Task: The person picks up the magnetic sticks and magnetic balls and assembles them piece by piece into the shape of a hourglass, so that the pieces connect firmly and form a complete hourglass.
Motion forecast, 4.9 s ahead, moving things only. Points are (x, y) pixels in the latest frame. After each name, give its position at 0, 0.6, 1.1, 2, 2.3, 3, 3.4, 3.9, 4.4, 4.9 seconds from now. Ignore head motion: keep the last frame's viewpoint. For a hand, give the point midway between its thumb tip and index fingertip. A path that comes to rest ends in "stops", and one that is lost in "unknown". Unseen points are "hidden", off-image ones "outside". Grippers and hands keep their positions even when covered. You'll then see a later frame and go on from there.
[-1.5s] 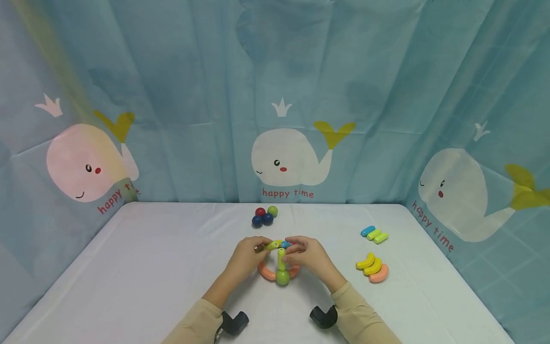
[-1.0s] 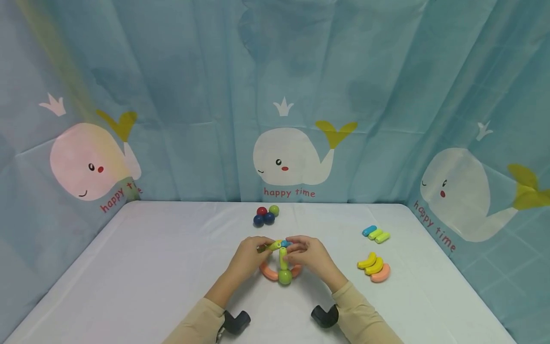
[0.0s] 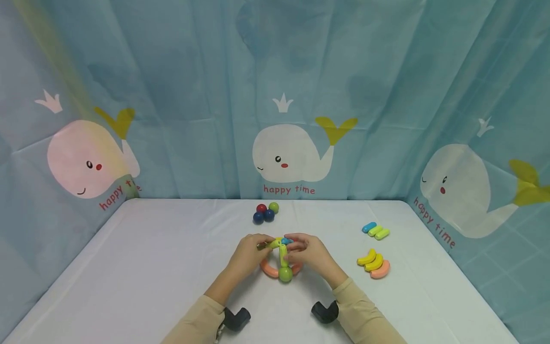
dark blue magnetic ball: (258, 218) (258, 218) (258, 218) (259, 218) (259, 219) (261, 218) (266, 222) (274, 230) (279, 234) (281, 237)
left hand: (268, 248) (267, 247) (260, 251) (252, 216) (252, 218) (254, 216) (258, 221) (269, 229) (275, 236) (277, 239)
right hand: (279, 247) (279, 248) (291, 248) stops

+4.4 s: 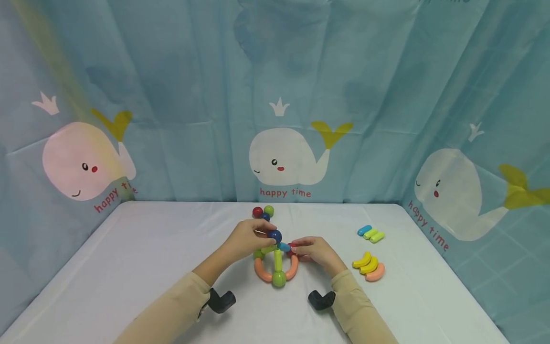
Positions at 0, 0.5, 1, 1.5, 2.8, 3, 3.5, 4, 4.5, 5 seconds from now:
dark blue magnetic ball: (274, 237) (277, 240) (276, 243) (278, 243) (278, 243) (278, 243) (278, 244) (276, 244) (273, 245) (271, 248)
left hand: (271, 239) (273, 242) (273, 245) (275, 244) (262, 252) (261, 252) (255, 255) (252, 257) (248, 262) (244, 271)
right hand: (285, 249) (286, 249) (286, 249) (286, 249) (287, 249) (287, 249) (288, 251) (334, 225) (382, 232) (382, 237)

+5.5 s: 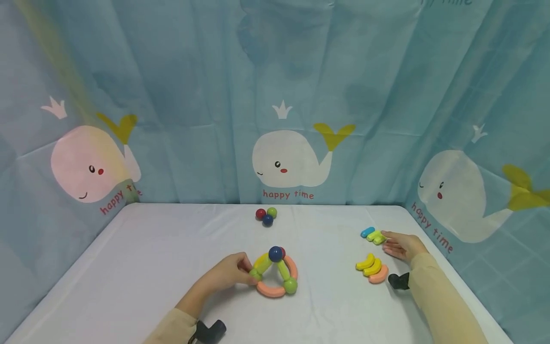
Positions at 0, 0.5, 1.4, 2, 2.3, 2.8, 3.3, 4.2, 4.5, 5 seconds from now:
lime green magnetic stick: (380, 239) (380, 238) (361, 230) (311, 234) (299, 237) (290, 240) stops
right hand: (385, 240) (381, 238) (358, 229) (309, 232) (296, 235) (287, 239) (286, 240) (285, 240) (284, 242) (290, 264)

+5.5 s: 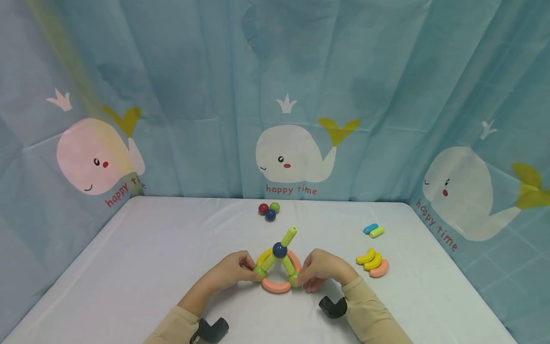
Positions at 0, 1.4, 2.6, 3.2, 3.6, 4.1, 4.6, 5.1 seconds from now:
lime green magnetic stick: (289, 237) (285, 225) (276, 228) (270, 232) (270, 232) (270, 233) (272, 234) (276, 235)
lime green magnetic stick: (376, 232) (376, 232) (376, 232) (377, 232) (377, 233) (378, 235) (366, 224) (323, 231)
left hand: (251, 277) (259, 246) (254, 256) (247, 266) (247, 267) (247, 268) (249, 271) (253, 273)
right hand: (294, 286) (312, 240) (383, 231) (380, 231) (379, 232) (383, 233) (364, 223) (323, 226)

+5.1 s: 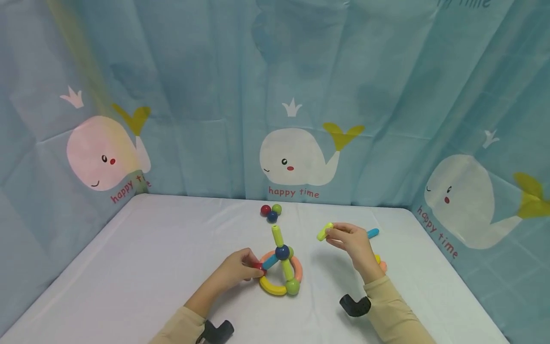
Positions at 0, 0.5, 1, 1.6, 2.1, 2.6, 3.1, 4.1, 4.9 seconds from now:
lime green magnetic stick: (325, 232) (307, 235) (299, 238) (295, 240) stops
left hand: (254, 273) (256, 274) (257, 275) (256, 275) (257, 275) (256, 275) (257, 275) (249, 206) (259, 208)
right hand: (324, 229) (305, 232) (296, 236) (292, 238) (291, 237) (292, 242) (297, 275) stops

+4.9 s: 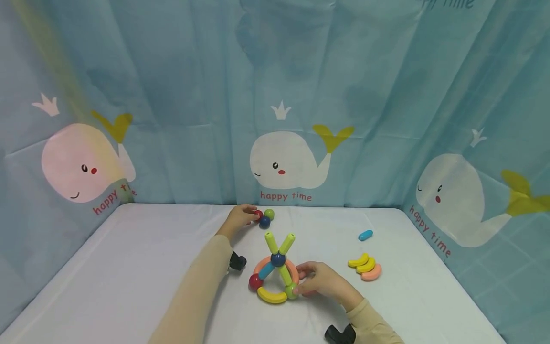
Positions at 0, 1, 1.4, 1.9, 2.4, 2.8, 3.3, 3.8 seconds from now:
red magnetic ball: (258, 216) (244, 218) (249, 223) (256, 226) (262, 228) stops
left hand: (251, 214) (236, 217) (239, 221) (246, 224) (252, 227) (256, 228) stops
right hand: (290, 285) (294, 272) (292, 245) (286, 242) stops

